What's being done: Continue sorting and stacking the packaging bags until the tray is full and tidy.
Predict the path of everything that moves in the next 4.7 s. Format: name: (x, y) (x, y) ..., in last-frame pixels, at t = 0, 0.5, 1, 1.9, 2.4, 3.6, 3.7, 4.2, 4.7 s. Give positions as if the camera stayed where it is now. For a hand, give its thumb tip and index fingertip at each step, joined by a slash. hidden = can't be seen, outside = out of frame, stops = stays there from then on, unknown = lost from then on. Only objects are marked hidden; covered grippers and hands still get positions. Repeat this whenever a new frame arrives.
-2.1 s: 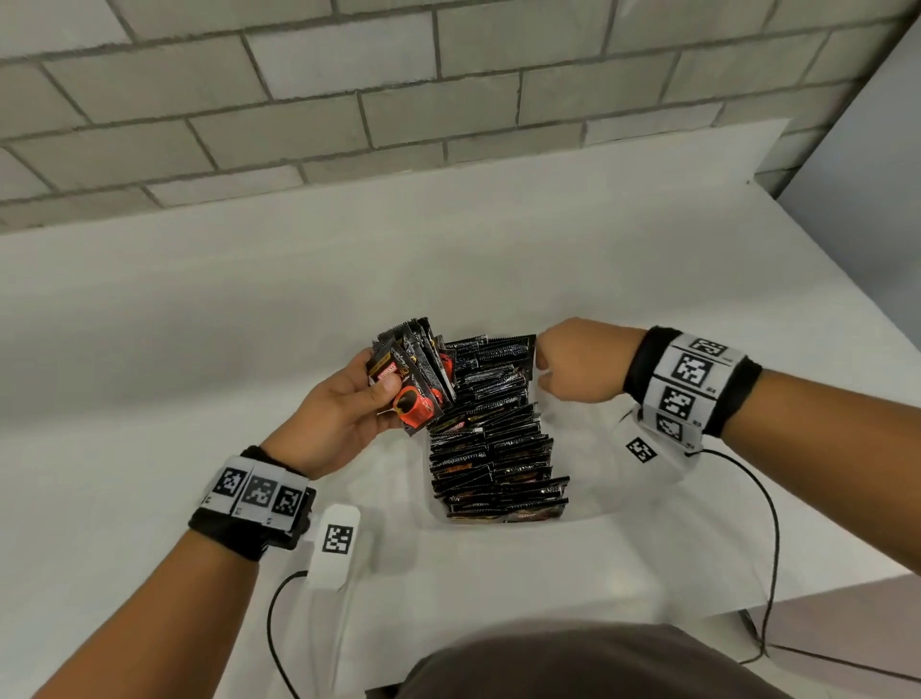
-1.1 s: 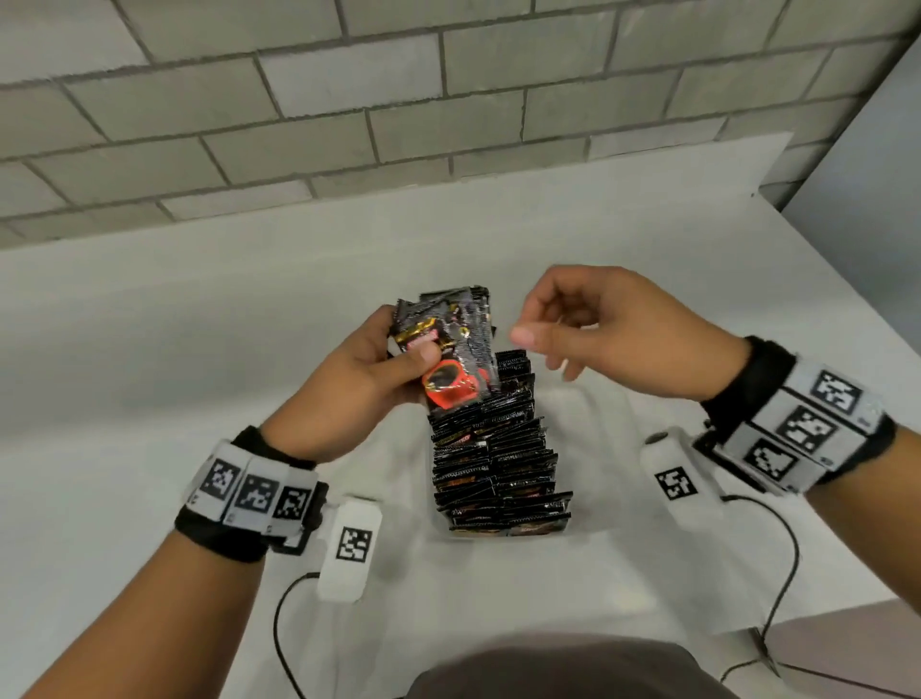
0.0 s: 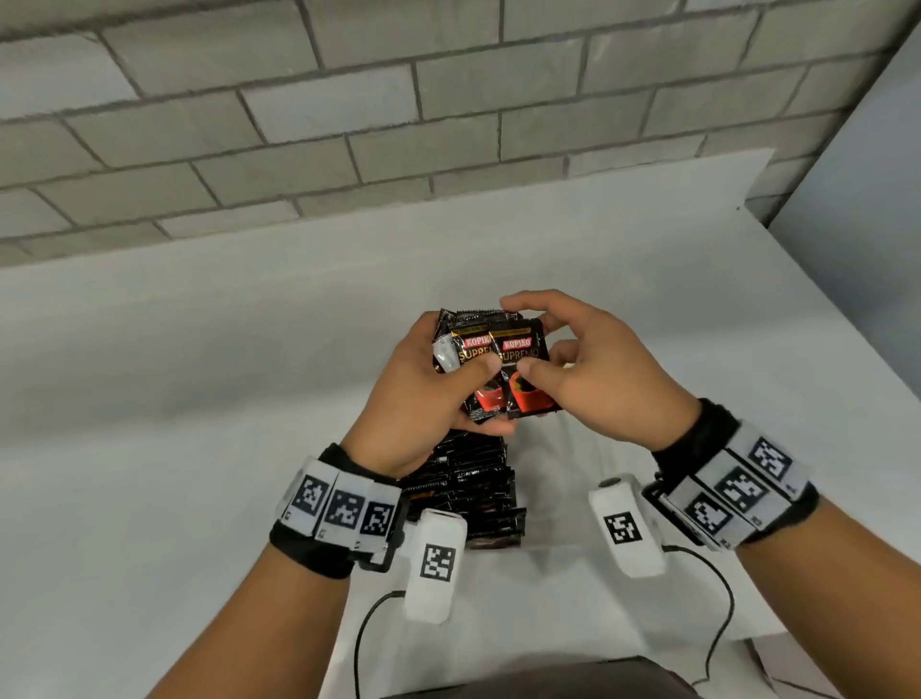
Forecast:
bunch of black coffee sachets: (475, 360) (425, 370) (433, 365) (460, 376) (434, 374) (435, 380) (438, 380) (415, 376) (403, 377)
black and red coffee sachet: (527, 368) (536, 378) (518, 388) (514, 398) hidden hidden hidden hidden hidden
black and red coffee sachet: hidden (429, 375) (438, 372) (473, 380) (483, 364) (508, 394) (508, 394) hidden hidden
black and red coffee sachet: hidden hidden hidden hidden hidden (447, 379) (449, 380) (506, 372) (518, 396)
left hand: (497, 359)/(482, 333) (435, 370)/(428, 344) (442, 365)/(434, 341) (469, 364)/(468, 346) (453, 384)/(440, 346) (450, 389)/(435, 354) (454, 389)/(438, 355) (428, 374)/(414, 355) (406, 374)/(393, 356)
right hand: (519, 359)/(500, 302) (556, 344)/(547, 357) (536, 368)/(522, 368) (480, 386)/(480, 330) (498, 345)/(500, 319) (466, 340)/(476, 336) (457, 343)/(464, 339) (511, 348)/(521, 338) (518, 392)/(533, 375)

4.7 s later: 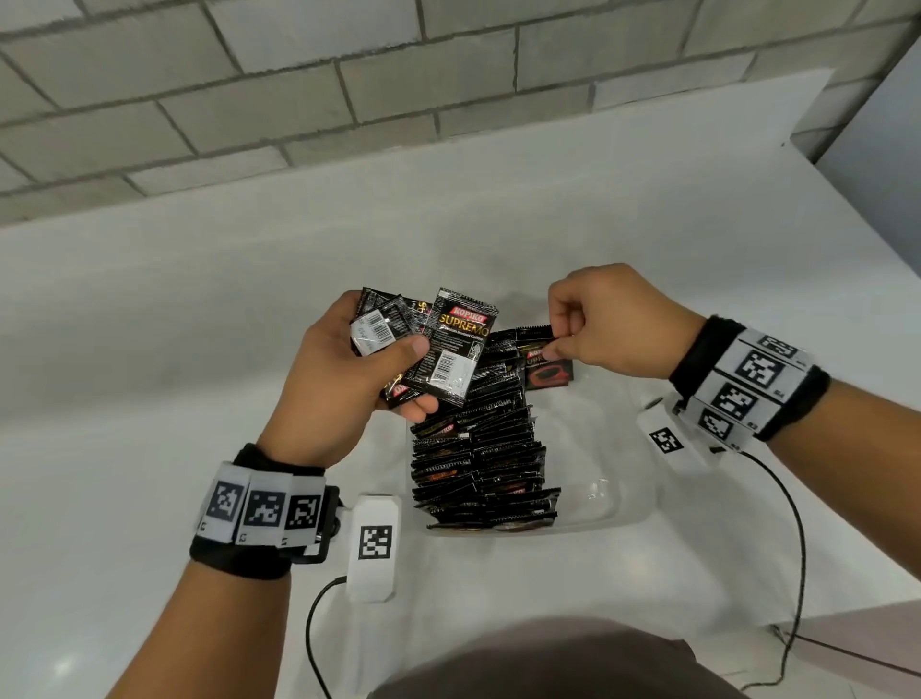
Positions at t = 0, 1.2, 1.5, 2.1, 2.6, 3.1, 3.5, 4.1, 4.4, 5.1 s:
bunch of black coffee sachets: (417, 344) (417, 349) (421, 353) (425, 355) (428, 355) (448, 353) (466, 338) (458, 346) (440, 336) (457, 344)
black and red coffee sachet: (455, 346) (558, 287) (550, 338) (554, 368) (543, 376) (548, 386) (548, 386) (548, 386) hidden hidden
black and red coffee sachet: hidden hidden hidden hidden hidden hidden (506, 371) (501, 353) (556, 349) (554, 386)
black and red coffee sachet: hidden hidden hidden hidden hidden hidden hidden hidden (445, 338) (469, 346)
left hand: (421, 340)/(405, 320) (433, 343)/(415, 326) (437, 348)/(421, 331) (441, 350)/(425, 332) (444, 352)/(430, 333) (455, 374)/(452, 326) (487, 358)/(470, 327) (485, 371)/(471, 325) (447, 342)/(442, 316) (457, 354)/(449, 335)
right hand: (545, 358)/(563, 339) (589, 267)/(558, 266) (582, 321)/(567, 277) (565, 345)/(556, 337) (549, 348)/(547, 337) (529, 318)/(540, 315) (501, 350)/(516, 329) (524, 318)/(514, 291) (578, 316)/(574, 302) (561, 365)/(558, 349)

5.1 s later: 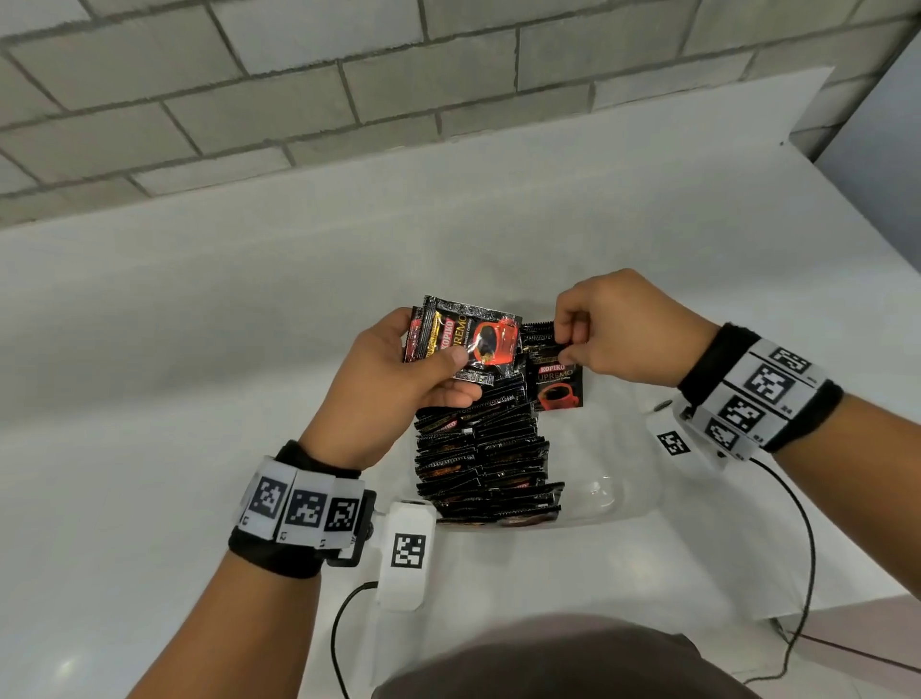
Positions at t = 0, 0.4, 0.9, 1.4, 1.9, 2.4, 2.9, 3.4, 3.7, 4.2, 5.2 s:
black and red coffee sachet: (472, 342) (532, 358) (560, 382) (558, 384) (563, 389) hidden hidden hidden hidden hidden hidden
black and red coffee sachet: hidden (464, 339) (456, 329) (487, 340) (513, 324) (575, 369) (558, 400) (557, 397) (556, 397) (554, 388) hidden
left hand: (461, 350)/(453, 331) (513, 366)/(499, 343) (454, 350)/(455, 327) (486, 362)/(457, 322) (508, 351)/(490, 317) (493, 417)/(466, 348) (538, 539)/(578, 503) (525, 545)/(548, 500) (528, 562)/(565, 492) (547, 585)/(568, 499) (478, 561)/(431, 349)
right hand: (563, 362)/(561, 345) (519, 350)/(496, 292) (579, 364)/(578, 355) (572, 367)/(573, 349) (546, 345)/(547, 315) (587, 353)/(587, 318) (552, 382)/(553, 360) (548, 378)/(552, 357) (550, 376)/(548, 352) (575, 431)/(587, 444) (544, 438)/(562, 434)

